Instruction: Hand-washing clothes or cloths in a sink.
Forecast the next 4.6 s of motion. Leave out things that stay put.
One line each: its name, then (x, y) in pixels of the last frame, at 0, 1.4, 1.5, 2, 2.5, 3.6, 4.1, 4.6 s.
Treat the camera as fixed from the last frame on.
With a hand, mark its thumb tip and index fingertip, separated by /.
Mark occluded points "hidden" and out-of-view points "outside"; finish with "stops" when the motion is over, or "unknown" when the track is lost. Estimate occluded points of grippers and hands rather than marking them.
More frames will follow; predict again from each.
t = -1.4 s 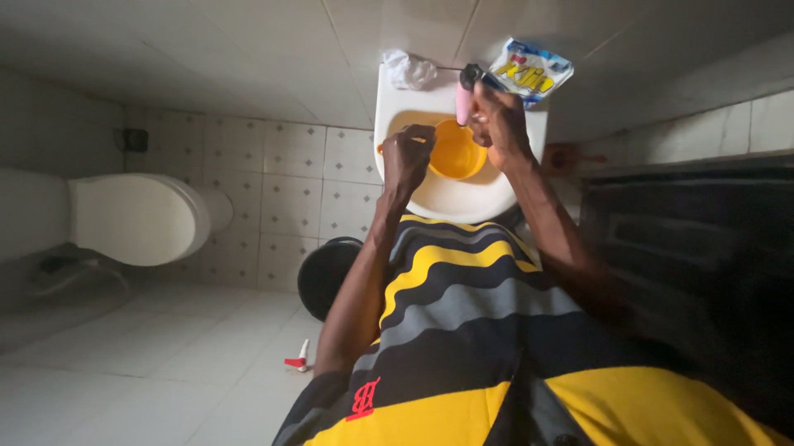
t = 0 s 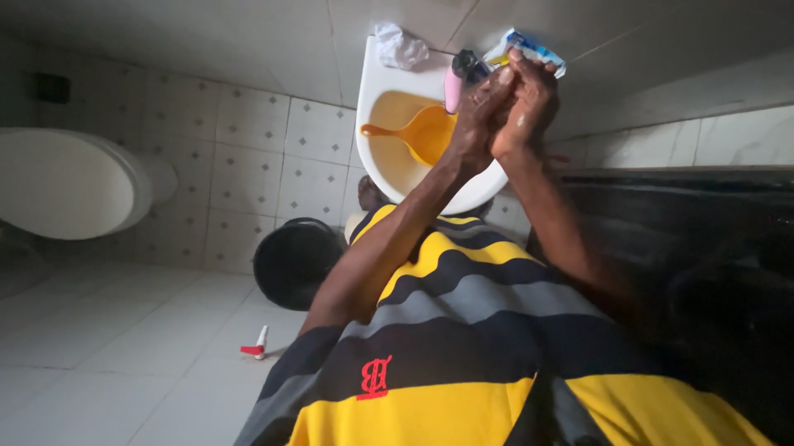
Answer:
white cloth: (399, 47) (399, 47) (399, 47) (399, 47) (398, 34) (354, 136) (462, 139) (475, 134)
orange cloth: hidden (497, 107) (496, 108) (493, 115) (489, 121) (396, 47) stops
left hand: (510, 87)/(524, 69) (452, 107)/(469, 114) (455, 107)/(470, 114) (444, 110)/(460, 108) (403, 53)/(393, 38) (333, 148)/(329, 137) (397, 144)/(401, 127) (413, 149)/(416, 142)
right hand: (526, 62)/(523, 58) (526, 58)/(514, 86) (521, 59)/(512, 93) (505, 76)/(505, 108) (483, 115)/(486, 106) (412, 108)/(411, 95) (495, 129)/(496, 124) (478, 123)/(482, 111)

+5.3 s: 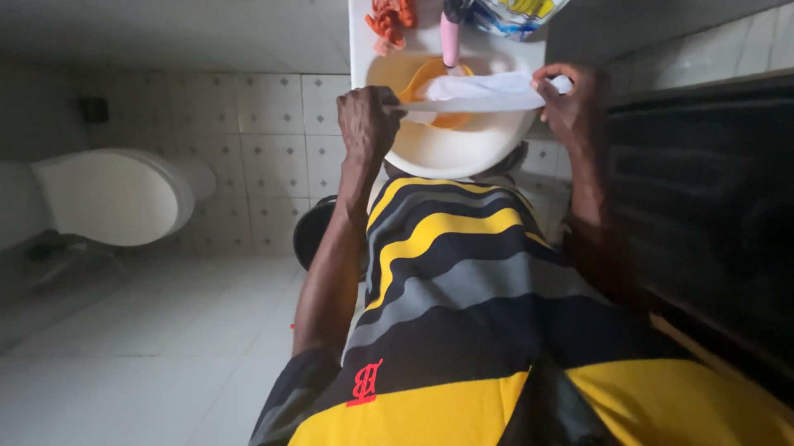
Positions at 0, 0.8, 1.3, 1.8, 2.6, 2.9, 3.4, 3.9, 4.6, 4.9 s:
white cloth: (478, 92) (448, 81) (436, 65) (436, 76) (436, 98) (442, 83) (475, 72) (458, 58) (428, 82) (426, 89)
left hand: (402, 107)/(398, 101) (442, 99)/(432, 85) (433, 112)/(435, 111) (428, 116)/(427, 95) (430, 130)/(434, 118) (448, 93)/(452, 65) (424, 80)/(420, 71) (429, 54)/(429, 49) (425, 115)/(426, 114) (421, 130)/(423, 130)
right hand: (535, 79)/(537, 76) (474, 79)/(466, 65) (428, 71)/(409, 85) (416, 106)/(419, 88) (472, 92)/(474, 79) (482, 73)/(475, 55) (511, 55)/(527, 31) (486, 67)/(491, 29) (425, 105)/(429, 92) (422, 107)/(431, 96)

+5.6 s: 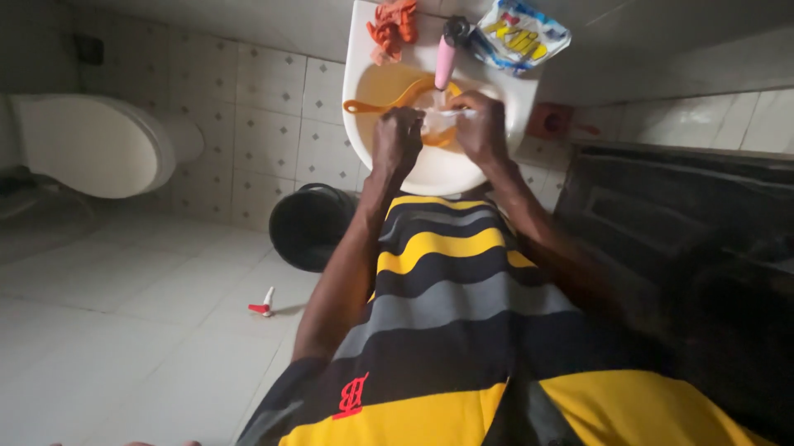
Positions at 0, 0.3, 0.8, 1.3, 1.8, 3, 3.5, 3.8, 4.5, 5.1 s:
white cloth: (440, 120) (478, 98) (522, 96) (450, 103) hidden (559, 103) (467, 110) hidden hidden (489, 101)
left hand: (418, 122)/(424, 119) (429, 118)/(444, 108) (471, 98)/(496, 89) (444, 132)/(442, 132) (452, 133)/(447, 122) (524, 86)/(552, 78) (452, 113)/(463, 105) (447, 132)/(446, 133) (442, 135)/(441, 136) (393, 102)/(415, 94)
right hand: (459, 116)/(450, 107) (503, 92)/(498, 82) (544, 93)/(554, 73) (446, 127)/(446, 119) (433, 126)/(435, 105) (603, 79)/(633, 61) (481, 103)/(472, 96) (449, 125)/(438, 114) (450, 129)/(450, 130) (563, 86)/(568, 75)

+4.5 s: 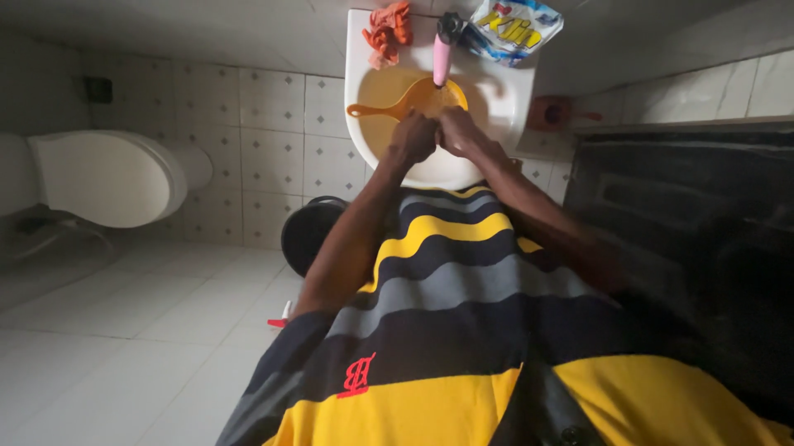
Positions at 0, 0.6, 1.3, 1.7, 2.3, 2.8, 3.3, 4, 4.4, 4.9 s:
white cloth: hidden (467, 104) (474, 95) (486, 90) (441, 113) (447, 105) (443, 105) (452, 111) (458, 116) (509, 167)
left hand: (431, 140)/(430, 141) (375, 111)/(395, 102) (365, 91)/(368, 87) (416, 89)/(411, 85) (432, 110)/(423, 103) (433, 124)/(430, 120) (434, 128)/(432, 124) (457, 109)/(455, 105) (445, 127)/(446, 128) (480, 129)/(484, 123)
right hand: (438, 133)/(437, 135) (537, 84)/(542, 74) (617, 75)/(615, 70) (578, 82)/(581, 75) (457, 116)/(450, 113) (429, 135)/(431, 132) (434, 138)/(426, 138) (442, 147)/(449, 143) (462, 125)/(472, 124) (536, 143)/(541, 132)

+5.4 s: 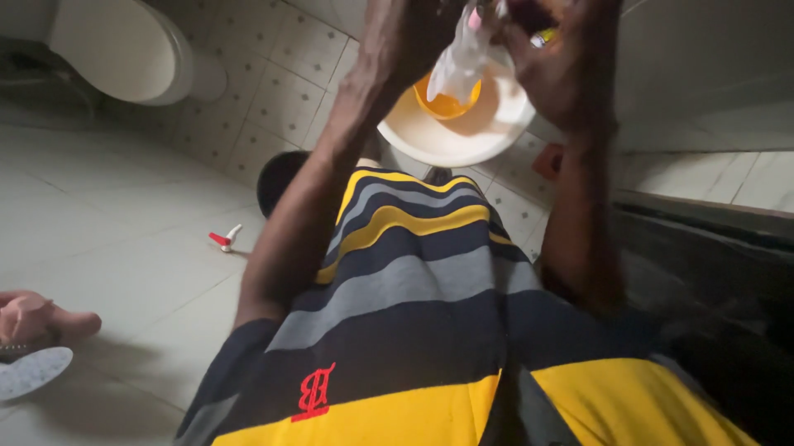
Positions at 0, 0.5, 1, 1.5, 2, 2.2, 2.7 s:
white cloth: (460, 62) (448, 89) (446, 94) (444, 99) (440, 74) (454, 62) (438, 64)
right hand: (502, 24)/(508, 14) (443, 102)/(447, 81) (434, 99)/(438, 94) (439, 104)/(446, 98) (460, 75)/(469, 54) (482, 54)/(490, 28) (450, 60)/(453, 43)

